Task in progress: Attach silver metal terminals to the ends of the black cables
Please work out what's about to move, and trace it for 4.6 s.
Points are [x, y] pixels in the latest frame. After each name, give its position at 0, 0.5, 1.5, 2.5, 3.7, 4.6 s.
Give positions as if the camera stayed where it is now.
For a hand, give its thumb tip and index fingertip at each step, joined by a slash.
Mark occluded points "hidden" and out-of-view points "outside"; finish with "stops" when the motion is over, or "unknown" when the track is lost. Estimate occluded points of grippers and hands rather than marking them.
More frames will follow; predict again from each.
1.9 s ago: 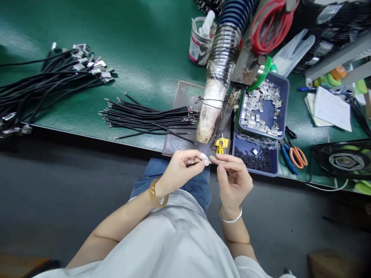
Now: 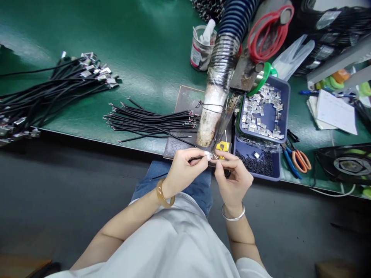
black cable: [191, 161] [191, 158] [192, 158] [191, 158] [194, 183] [195, 170]
silver metal terminal: [214, 156] [214, 154] [214, 155] [214, 155] [219, 200] [214, 160]
left hand: [209, 158]/[211, 164] [208, 155]/[211, 160] [207, 156]/[209, 162] [208, 156]/[211, 159] [217, 199]/[211, 202] [209, 166]/[207, 169]
right hand: [216, 164]/[216, 165] [216, 164]/[216, 167] [216, 166]/[216, 168] [215, 163]/[214, 164] [244, 149]/[242, 151] [229, 165]/[231, 164]

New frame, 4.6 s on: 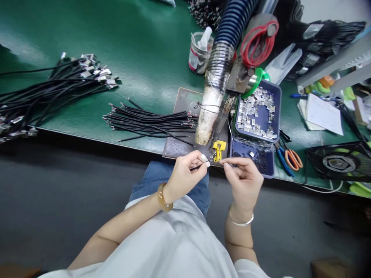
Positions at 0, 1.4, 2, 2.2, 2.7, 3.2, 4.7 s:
black cable: [194, 168] [189, 168] [187, 163] [185, 162] [185, 161] [171, 165] [174, 176]
silver metal terminal: [212, 158] [210, 160] [211, 154] [211, 154] [212, 155] [210, 163] [140, 170]
left hand: [207, 164]/[205, 167] [206, 164]/[206, 167] [203, 156]/[209, 157] [204, 155]/[208, 158] [204, 154]/[209, 159] [205, 161]/[205, 169] [202, 179]/[208, 178]
right hand: [226, 162]/[228, 161] [222, 163]/[224, 163] [214, 162]/[215, 162] [214, 161]/[215, 162] [213, 159]/[214, 162] [223, 163]/[224, 165] [256, 119]/[264, 124]

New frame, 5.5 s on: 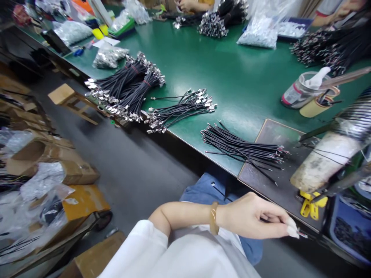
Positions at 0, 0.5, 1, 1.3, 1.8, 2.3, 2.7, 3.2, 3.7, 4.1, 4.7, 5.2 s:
black cable: [255, 212] [275, 210] [273, 202] [282, 205] [274, 203] [269, 203] [277, 205] [276, 200] [277, 193] [278, 193] [280, 194] [276, 195]
silver metal terminal: [213, 185] hidden hidden hidden [239, 196] [233, 191] hidden hidden hidden hidden [250, 198] [242, 194]
silver metal terminal: [344, 206] [309, 217] [336, 223] [308, 209] [304, 206] [303, 206] [308, 206] [309, 210] [309, 200] [312, 202] [317, 201] [314, 204]
left hand: [300, 241]/[292, 235] [327, 237]/[306, 220] [318, 216]/[297, 213] [322, 221]/[303, 219] [304, 216]/[301, 216] [298, 213]/[300, 218] [315, 219]/[301, 221] [307, 211]/[308, 216] [306, 202]/[302, 205] [307, 202]/[305, 205] [308, 202]/[308, 205] [302, 205]/[300, 210]

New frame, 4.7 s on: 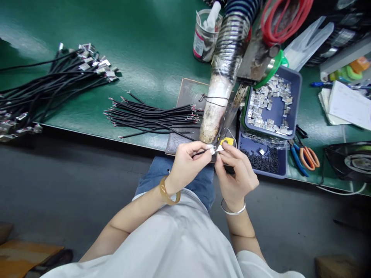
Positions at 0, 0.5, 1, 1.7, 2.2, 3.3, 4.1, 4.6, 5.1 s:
black cable: [195, 154] [194, 156] [194, 155] [194, 153] [196, 157] [199, 166] [191, 166] [194, 157] [197, 158]
silver metal terminal: [220, 148] [219, 151] [218, 151] [218, 150] [219, 156] [222, 163] [217, 163] [217, 152] [219, 150]
thin silver solder wire: [234, 139] [233, 139] [235, 139] [234, 139] [242, 151] [236, 136] [234, 137] [232, 138] [230, 136]
left hand: [214, 152]/[215, 154] [212, 156]/[212, 160] [212, 155]/[213, 158] [212, 153]/[213, 157] [212, 158]/[211, 162] [213, 164]/[219, 168] [210, 169]/[213, 171] [207, 153]/[210, 159] [209, 152]/[213, 155]
right hand: [217, 158]/[218, 158] [219, 158]/[218, 159] [219, 158]/[216, 159] [218, 156]/[217, 160] [236, 165]/[236, 161] [226, 158]/[230, 159] [226, 165]/[224, 168] [218, 159]/[216, 158] [218, 156]/[219, 156]

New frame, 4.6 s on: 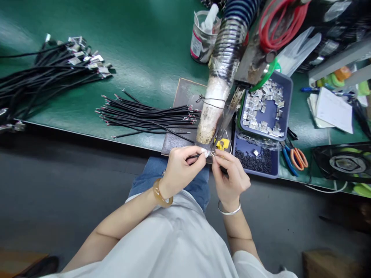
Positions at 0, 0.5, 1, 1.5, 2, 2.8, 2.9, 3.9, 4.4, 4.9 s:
black cable: [191, 158] [194, 159] [193, 160] [193, 159] [193, 156] [127, 133] [97, 114] hidden hidden hidden
black cable: [165, 129] [165, 129] [165, 129] [165, 129] [165, 129] [165, 129] [165, 129] [133, 112] outside [101, 64]
silver metal terminal: hidden hidden [163, 169] hidden hidden [83, 158] [34, 158] hidden hidden hidden
silver metal terminal: [213, 153] [216, 151] [215, 153] [215, 153] [216, 150] [155, 126] [131, 104] hidden hidden hidden
silver metal terminal: [256, 153] [256, 153] [256, 153] [256, 153] [256, 153] [256, 153] [256, 153] [263, 157] [251, 159] [256, 159]
thin silver solder wire: [228, 139] [226, 137] [228, 135] [229, 134] [226, 136] [270, 149] [267, 143] [254, 139] [244, 138] [245, 137]
left hand: [204, 154]/[207, 159] [206, 153]/[210, 155] [206, 154]/[210, 157] [205, 155]/[209, 157] [206, 153]/[210, 156] [149, 128]/[152, 125] [124, 107]/[126, 104] [152, 104]/[165, 106] unknown
right hand: [215, 160]/[212, 159] [215, 157]/[216, 157] [216, 161]/[217, 162] [217, 163]/[217, 164] [216, 157]/[215, 158] [254, 177]/[257, 174] [256, 169]/[259, 168] [267, 153]/[269, 157] [252, 161]/[258, 167] [254, 163]/[260, 166]

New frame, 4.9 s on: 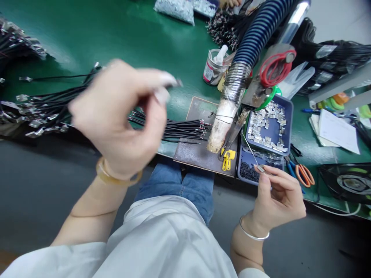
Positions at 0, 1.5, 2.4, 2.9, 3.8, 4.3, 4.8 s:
black cable: [154, 93] [202, 165] [203, 162] [203, 164] [203, 163] [200, 166] [202, 163]
silver metal terminal: [260, 169] [221, 163] [223, 161] [223, 162] [223, 162] [220, 163] [222, 159]
thin silver solder wire: [250, 149] [229, 152] [230, 152] [231, 152] [231, 150] hidden hidden
left hand: [174, 114]/[183, 109] [218, 165]/[218, 170] [218, 163]/[216, 170] [217, 164]/[217, 171] [217, 165]/[219, 169] [215, 165]/[218, 167] [216, 161]/[219, 163]
right hand: [259, 173]/[264, 175] [223, 170]/[224, 172] [219, 170]/[219, 173] [223, 167]/[223, 170] [223, 168]/[223, 171] [221, 168]/[223, 171] [221, 165]/[222, 167]

